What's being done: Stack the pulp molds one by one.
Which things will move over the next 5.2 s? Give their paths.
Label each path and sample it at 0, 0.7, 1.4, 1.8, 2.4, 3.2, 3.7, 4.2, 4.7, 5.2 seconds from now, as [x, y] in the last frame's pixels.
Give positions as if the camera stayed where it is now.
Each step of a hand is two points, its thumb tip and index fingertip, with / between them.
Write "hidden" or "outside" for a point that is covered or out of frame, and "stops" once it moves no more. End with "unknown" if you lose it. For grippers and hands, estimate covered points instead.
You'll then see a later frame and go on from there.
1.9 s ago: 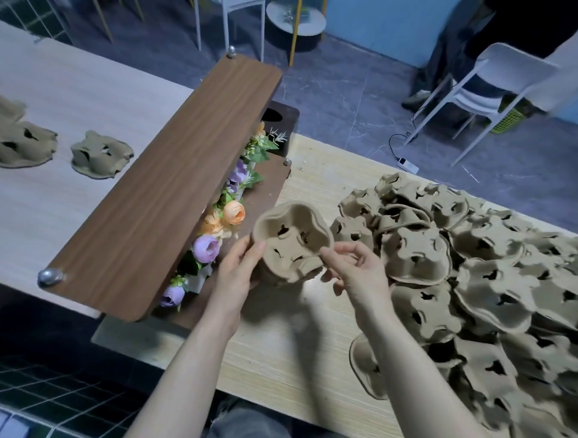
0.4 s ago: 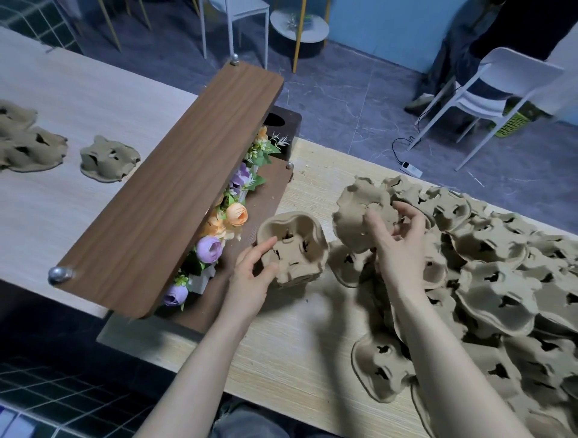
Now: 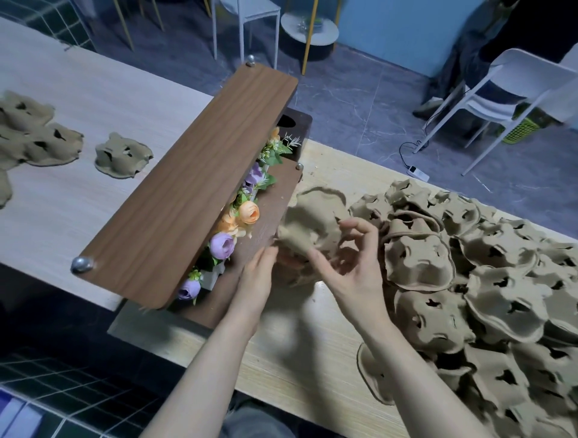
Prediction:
stack of brown pulp molds: [294, 269] [298, 272] [302, 253] [301, 254] [302, 253] [297, 252] [301, 257] [301, 254] [315, 246] [343, 143]
brown pulp mold: [312, 223] [305, 235] [303, 242] [303, 242] [304, 244] [296, 245] hidden hidden hidden hidden
brown pulp mold: hidden hidden [354, 258] [347, 263] [354, 268] [357, 233] [303, 244] [303, 244] [317, 238] [346, 130]
left hand: [274, 244]/[289, 242] [299, 265]/[286, 280] [282, 258]/[278, 274] [279, 263]/[269, 252] [289, 268]/[293, 243] [279, 243]/[290, 237] [266, 225]/[269, 213] [283, 228]/[282, 217] [301, 241]/[290, 222] [334, 134]/[318, 128]
right hand: [309, 251]/[339, 226] [331, 238]/[329, 237] [355, 258]/[365, 237] [347, 262]/[362, 248] [349, 269]/[378, 240] [374, 279]/[372, 267] [351, 260]/[338, 241] [299, 269]/[329, 256] [318, 261]/[331, 243] [354, 151]/[353, 145]

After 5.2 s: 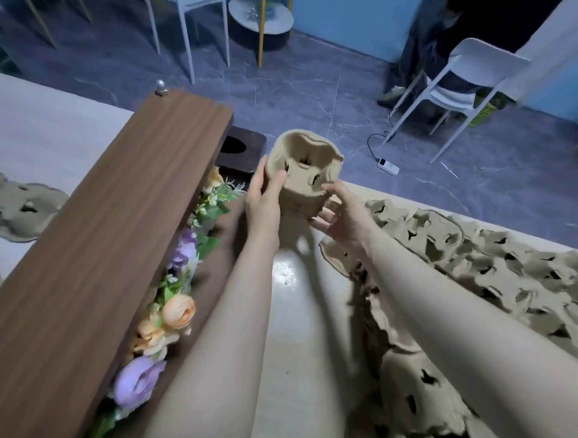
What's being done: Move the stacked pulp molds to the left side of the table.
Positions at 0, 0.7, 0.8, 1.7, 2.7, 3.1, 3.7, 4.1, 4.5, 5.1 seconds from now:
brown pulp mold: [340, 256] [340, 256] [340, 256] [309, 254] [322, 374] [323, 367] [331, 349] [326, 352] [314, 356] [310, 362]
brown pulp mold: [388, 316] [388, 316] [388, 316] [388, 316] [388, 316] [411, 316] [419, 311] [390, 348] [388, 372] [366, 412]
left hand: [289, 171]/[271, 157] [285, 155]/[272, 147] [285, 156]/[272, 148] [296, 274]/[296, 257] [308, 385]/[302, 333] [315, 369]/[309, 324] [323, 342]/[339, 323] [333, 346]/[345, 324] [328, 356]/[336, 330] [343, 383]/[345, 354]
right hand: [317, 187]/[316, 178] [325, 190]/[329, 179] [329, 215]/[334, 197] [311, 289]/[327, 227] outside/[352, 426] [421, 296]/[432, 285] [430, 308]/[441, 278] [388, 391]/[445, 346] [391, 432]/[393, 394] [365, 374]/[379, 368]

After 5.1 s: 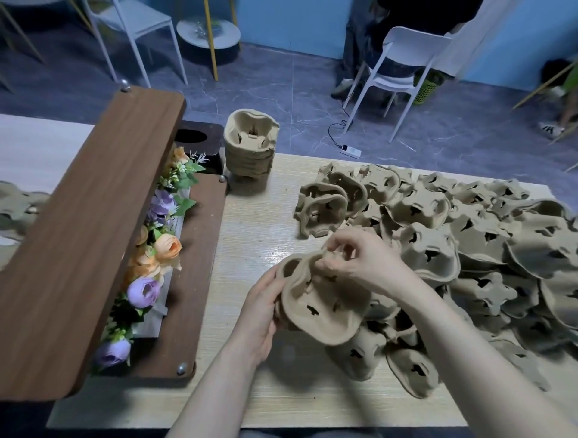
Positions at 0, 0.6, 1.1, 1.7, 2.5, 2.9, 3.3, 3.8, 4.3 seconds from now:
brown pulp mold: [284, 284] [275, 289] [274, 296] hidden hidden hidden hidden hidden hidden
brown pulp mold: [325, 299] [308, 261] [305, 270] [303, 291] [313, 300] [307, 301] [284, 297] hidden hidden
brown pulp mold: [374, 283] [374, 283] [374, 283] [374, 283] [374, 290] [369, 298] [328, 282] [316, 293] [331, 295]
left hand: [300, 274]/[303, 263] [276, 263]/[282, 244] [272, 270]/[282, 252] [295, 279]/[295, 265] [300, 285]/[307, 276] [293, 285]/[300, 278] [284, 278]/[294, 271] [292, 286]/[303, 271] [297, 271]/[325, 276]
right hand: [315, 263]/[325, 259] [326, 277]/[334, 276] [331, 282]/[340, 302] [329, 308]/[347, 332] [375, 309]/[396, 286] [387, 306]/[390, 310] [356, 301]/[350, 296] [327, 318]/[326, 311] [358, 309]/[359, 295]

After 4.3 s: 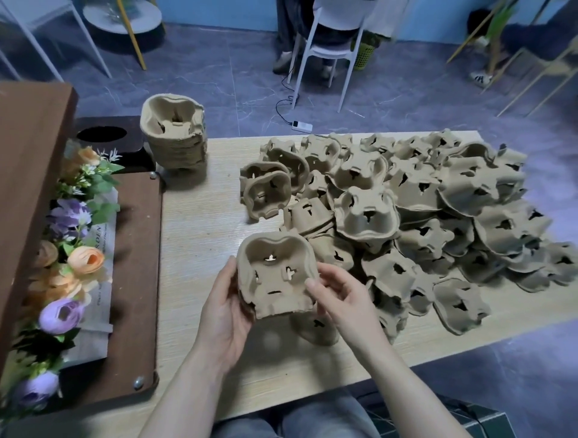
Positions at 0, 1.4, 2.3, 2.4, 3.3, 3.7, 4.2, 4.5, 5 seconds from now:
brown pulp mold: [367, 213] [299, 232] [283, 273] [277, 275] [260, 273] [271, 266] [278, 255] [288, 244] [250, 256]
brown pulp mold: hidden [368, 215] [368, 215] [368, 215] [368, 215] [364, 222] [379, 221] [364, 172] [285, 233]
left hand: [238, 257]/[267, 256] [269, 250]/[269, 232] [249, 270]/[261, 258] [243, 269]/[257, 259] [241, 269]/[245, 252] [251, 259]/[257, 244] [258, 247]/[264, 231] [268, 237]/[273, 222] [258, 241]/[263, 228]
right hand: [306, 281]/[305, 267] [312, 233]/[331, 187] [324, 253]/[319, 254] [317, 248]/[307, 250] [303, 259]/[302, 247] [357, 210]/[359, 196] [386, 201]/[391, 200] [406, 174]/[409, 172] [317, 274]/[317, 265]

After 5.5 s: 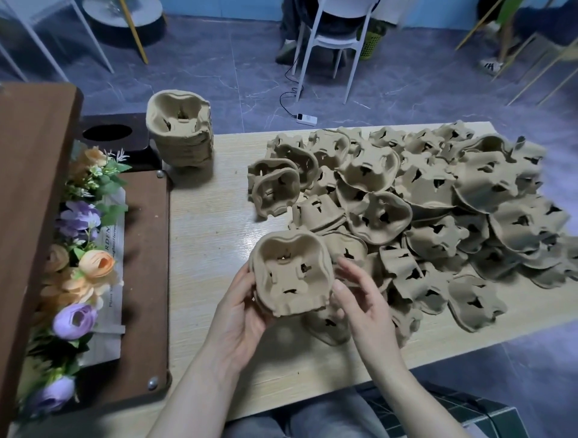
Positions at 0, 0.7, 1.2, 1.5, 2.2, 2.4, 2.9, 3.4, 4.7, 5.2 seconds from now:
brown pulp mold: [291, 273] [351, 266] [404, 266] [427, 260] hidden hidden hidden hidden hidden hidden
brown pulp mold: [403, 273] [403, 274] [417, 257] [462, 243] [416, 228] [407, 232] [405, 244] [438, 242] [451, 238] hidden
brown pulp mold: [486, 182] [486, 182] [486, 182] [486, 182] [486, 182] [486, 182] [486, 182] [482, 181] [489, 189] [432, 227]
left hand: [264, 268]/[273, 251] [306, 263]/[307, 247] [339, 266]/[334, 249] [355, 258]/[349, 239] [382, 231]/[369, 215] [378, 235]/[371, 216] [382, 229]/[378, 222] [440, 238]/[397, 220] [444, 230]/[420, 215] [426, 233]/[408, 211]
right hand: [329, 281]/[333, 260] [388, 271]/[392, 251] [426, 270]/[428, 264] [494, 245]/[502, 245] [456, 249]/[450, 243] [448, 248]/[442, 247] [436, 245]/[428, 242] [518, 158]/[524, 152] [526, 215]/[577, 169] [494, 260]/[503, 234]

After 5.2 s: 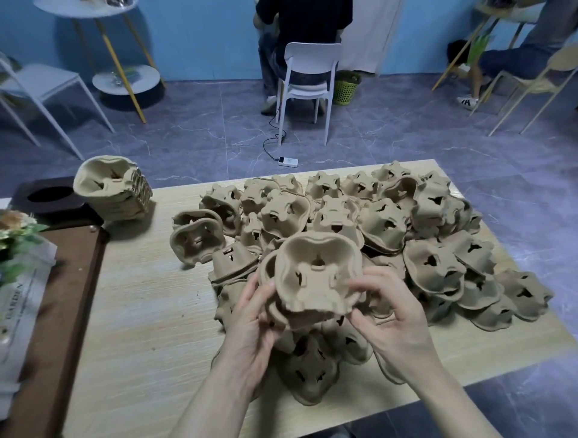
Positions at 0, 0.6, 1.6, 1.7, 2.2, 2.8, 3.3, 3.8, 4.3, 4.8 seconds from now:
brown pulp mold: [318, 274] [301, 292] [274, 293] [273, 294] [282, 296] [278, 297] hidden hidden hidden hidden
brown pulp mold: [335, 222] [335, 222] [333, 233] [334, 232] [346, 242] [370, 252] [293, 283] [286, 286] [280, 297] [267, 301]
left hand: [282, 283]/[281, 259] [278, 289]/[280, 279] [258, 293]/[256, 269] [259, 293]/[256, 271] [263, 296]/[264, 274] [259, 296]/[261, 274] [259, 288]/[269, 267] [255, 289]/[263, 270] [248, 294]/[255, 272] [242, 295]/[249, 274]
right hand: [349, 309]/[345, 283] [352, 301]/[344, 275] [333, 236]/[322, 206] [336, 236]/[324, 200] [343, 245]/[342, 195] [366, 269]/[378, 255] [319, 311]/[300, 280] [326, 313]/[307, 298] [316, 286]/[308, 266] [297, 299]/[293, 277]

